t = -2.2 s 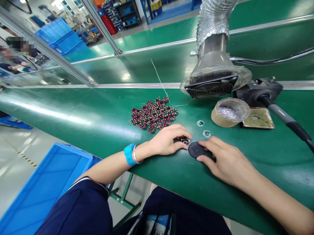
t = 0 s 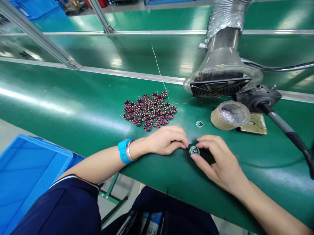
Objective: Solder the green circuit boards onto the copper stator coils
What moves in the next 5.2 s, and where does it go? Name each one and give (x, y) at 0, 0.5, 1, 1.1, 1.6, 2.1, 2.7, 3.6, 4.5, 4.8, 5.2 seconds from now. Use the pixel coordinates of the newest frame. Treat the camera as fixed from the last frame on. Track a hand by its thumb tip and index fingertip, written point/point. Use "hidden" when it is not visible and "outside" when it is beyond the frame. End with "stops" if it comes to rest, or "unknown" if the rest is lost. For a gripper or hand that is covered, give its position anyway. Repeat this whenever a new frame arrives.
soldering iron: (280, 122) (280, 122) (280, 122) (280, 122) (280, 122) (280, 122) (288, 122) (255, 203) (248, 196) (246, 194) (240, 185)
left hand: (186, 144)/(188, 150) (192, 158)/(195, 149) (193, 159)/(190, 152) (194, 159)/(191, 151) (190, 153)/(192, 152) (190, 153)/(190, 154) (187, 153)/(189, 153) (188, 153)/(189, 152) (187, 152)/(188, 152) stops
right hand: (195, 154)/(197, 147) (194, 158)/(196, 148) (198, 157)/(193, 148) (197, 157)/(194, 149) (202, 158)/(199, 147) (201, 162)/(194, 154) (266, 120)/(292, 111) (232, 192)/(234, 180) (227, 181)/(229, 179) (225, 178)/(227, 177) unknown

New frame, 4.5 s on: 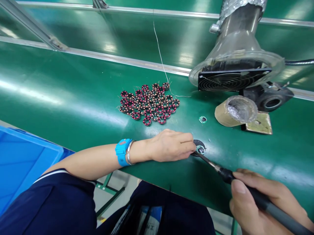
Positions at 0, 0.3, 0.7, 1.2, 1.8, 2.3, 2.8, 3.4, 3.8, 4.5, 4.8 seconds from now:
soldering iron: (262, 201) (261, 199) (257, 192) (252, 182) (235, 177) (257, 183) (272, 187) (276, 185) (242, 173) (235, 175) (233, 182)
left hand: (191, 149)/(191, 149) (190, 148)/(190, 149) (190, 148)/(190, 150) (191, 151)/(191, 150) (198, 155)/(193, 154) (190, 153)/(191, 153) (189, 152)/(190, 153) (190, 152)/(190, 153) (192, 161)/(192, 148) (197, 153)/(193, 152) (197, 153)/(193, 153)

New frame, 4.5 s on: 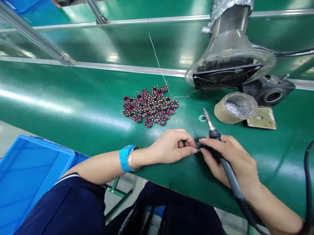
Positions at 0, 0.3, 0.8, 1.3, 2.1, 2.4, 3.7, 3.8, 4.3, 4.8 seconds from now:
copper stator coil: hidden hidden hidden hidden hidden hidden (201, 147) (200, 148) (197, 147) (193, 146)
round green circuit board: (199, 147) (199, 147) (200, 147) (200, 146) (200, 147) (200, 148) (209, 148) (208, 148) (207, 148) (199, 147)
soldering iron: (228, 168) (227, 175) (254, 181) (256, 187) (261, 181) (262, 180) (241, 168) (239, 168) (236, 168) (226, 162)
left hand: (197, 151)/(193, 151) (197, 151)/(193, 151) (191, 150)/(191, 151) (190, 150)/(191, 152) (190, 150)/(190, 151) (190, 150)/(191, 151) (200, 149)/(203, 144) (198, 149)/(202, 145) (197, 148)/(199, 149) (192, 152)/(197, 147)
right hand: (205, 149)/(201, 141) (206, 155)/(201, 148) (227, 162)/(228, 145) (233, 172)/(225, 168) unknown

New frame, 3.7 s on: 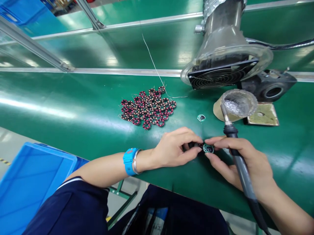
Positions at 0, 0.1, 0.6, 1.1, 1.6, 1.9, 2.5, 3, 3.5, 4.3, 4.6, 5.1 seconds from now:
copper stator coil: (201, 148) (200, 148) (196, 147) (193, 147) (198, 153) (193, 173) (190, 170) stops
copper stator coil: hidden hidden hidden hidden hidden hidden (173, 132) (201, 147) (200, 145) (196, 147) (192, 145) (195, 147)
round green circuit board: (208, 148) (208, 148) (206, 148) (198, 148) (200, 155) (195, 174) stops
round green circuit board: (201, 117) (201, 117) (201, 117) (201, 117) (200, 117) (206, 131) (205, 132) (208, 132) (207, 132) (204, 144) (195, 146) (197, 148)
soldering iron: (241, 168) (240, 168) (237, 168) (226, 162) (215, 142) (221, 151) (221, 148) (226, 166) (223, 152) (229, 163) (215, 165) (215, 166)
left hand: (200, 149)/(203, 144) (197, 150)/(201, 145) (197, 149)/(198, 150) (192, 153)/(196, 147) (200, 163)/(195, 161) (192, 180)/(192, 176) (174, 134)/(173, 132) (193, 147)/(198, 151) (188, 141)/(200, 150) (187, 151)/(189, 149) (189, 148)/(195, 142) (195, 152)/(195, 146)
right hand: (210, 152)/(215, 146) (209, 153)/(214, 146) (208, 153)/(213, 147) (200, 151)/(202, 141) (207, 136)/(202, 130) (207, 140)/(206, 132) (207, 143)/(206, 133) (208, 159)/(210, 145) (211, 144)/(209, 136) (207, 149)/(209, 142) (197, 151)/(197, 145) (202, 154)/(197, 147)

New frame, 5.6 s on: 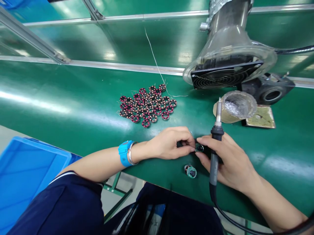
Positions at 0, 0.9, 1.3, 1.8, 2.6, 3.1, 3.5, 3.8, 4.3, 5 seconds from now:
soldering iron: (214, 163) (266, 193) (257, 195) (255, 192) (224, 166) (225, 164) (222, 169) (227, 171) (263, 190) (259, 188)
right hand: (200, 154)/(198, 141) (235, 173)/(247, 153) (232, 178)/(226, 172) (230, 175)/(224, 168) (204, 148)/(200, 142) (204, 149)/(200, 138) (205, 151)/(196, 143) (208, 152)/(200, 143) (239, 174)/(230, 169) (236, 177)/(227, 170)

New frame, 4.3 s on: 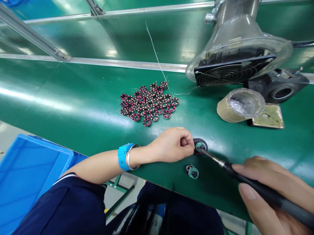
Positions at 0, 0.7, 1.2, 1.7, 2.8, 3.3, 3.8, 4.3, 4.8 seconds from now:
soldering iron: (272, 197) (268, 195) (282, 188) (229, 169) (248, 182) (265, 199) (262, 199) (273, 202) (261, 184)
left hand: (190, 148)/(190, 150) (190, 149)/(190, 150) (189, 149)/(190, 150) (202, 157)/(201, 146) (190, 151)/(190, 152) stops
right hand: (245, 177)/(236, 172) (241, 181)/(232, 174) (245, 165)/(253, 146) (204, 152)/(205, 144) (221, 158)/(222, 141) (240, 185)/(232, 176) (235, 182)/(226, 173) (245, 184)/(235, 176) (228, 161)/(227, 148)

